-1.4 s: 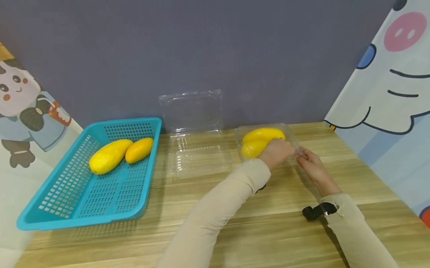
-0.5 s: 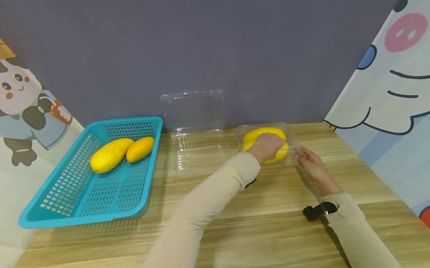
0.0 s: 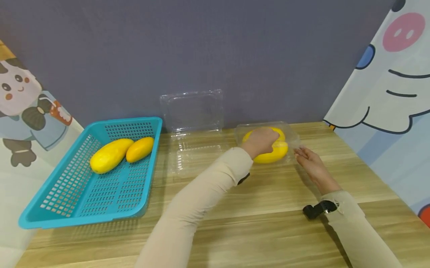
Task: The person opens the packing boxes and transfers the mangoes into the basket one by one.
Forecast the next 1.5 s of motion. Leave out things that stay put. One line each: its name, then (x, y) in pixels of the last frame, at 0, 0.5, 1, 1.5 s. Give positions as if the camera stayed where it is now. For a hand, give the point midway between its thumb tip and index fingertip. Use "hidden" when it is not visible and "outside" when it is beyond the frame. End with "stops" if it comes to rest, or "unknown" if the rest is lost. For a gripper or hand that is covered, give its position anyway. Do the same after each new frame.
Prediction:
left hand: (274, 147) (279, 133) (275, 120) unknown

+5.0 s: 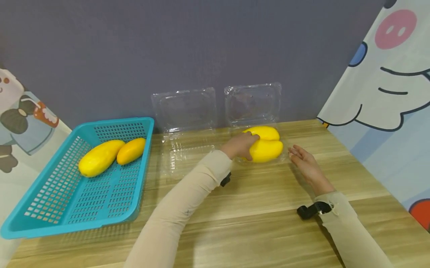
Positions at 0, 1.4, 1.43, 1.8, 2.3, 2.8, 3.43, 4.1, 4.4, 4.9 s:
yellow mango: (261, 150) (252, 134) (251, 134) (240, 131) (224, 133) (212, 136) (189, 138) (162, 142) (152, 144) (134, 146)
left hand: (259, 150) (246, 134) (245, 134) (233, 132) (217, 134) (205, 138) (183, 141) (154, 146) (145, 147) (128, 150)

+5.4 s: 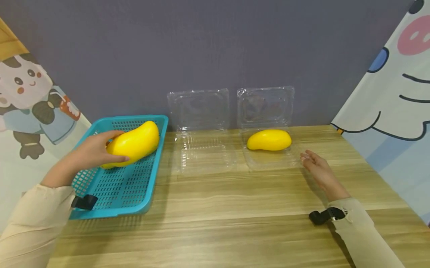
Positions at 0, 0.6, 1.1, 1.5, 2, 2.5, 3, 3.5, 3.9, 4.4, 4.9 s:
yellow mango: (134, 144) (130, 158) (129, 169) stops
left hand: (128, 147) (125, 158) (127, 166) (127, 169) (127, 169) (126, 169) (124, 168) (120, 163) (123, 155) (132, 146) (142, 142)

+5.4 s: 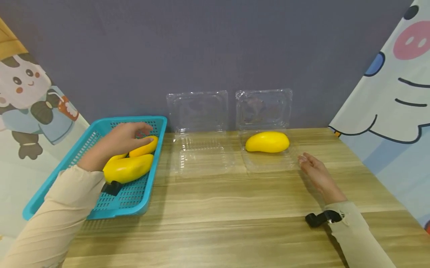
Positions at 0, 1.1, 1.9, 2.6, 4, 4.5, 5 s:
left hand: (153, 136) (196, 129) (224, 128) (237, 127) (259, 137) stops

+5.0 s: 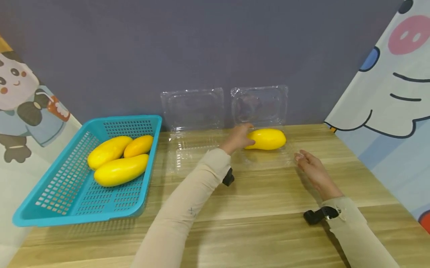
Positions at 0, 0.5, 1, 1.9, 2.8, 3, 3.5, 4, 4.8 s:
yellow mango: (265, 139) (265, 139) (265, 138) (266, 139) (266, 139) (266, 139) (267, 135) (268, 129) (261, 122)
left hand: (257, 135) (256, 136) (257, 136) (260, 138) (259, 140) (259, 140) (260, 138) (259, 132) (250, 125)

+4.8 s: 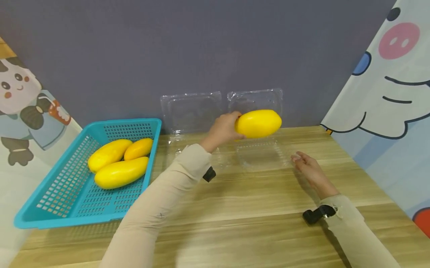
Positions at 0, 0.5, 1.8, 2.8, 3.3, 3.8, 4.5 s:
yellow mango: (258, 124) (244, 121) (188, 124) (153, 138) (133, 146) (120, 156) (111, 173)
left hand: (247, 127) (233, 126) (175, 130) (141, 144) (120, 152) (105, 162) (96, 180)

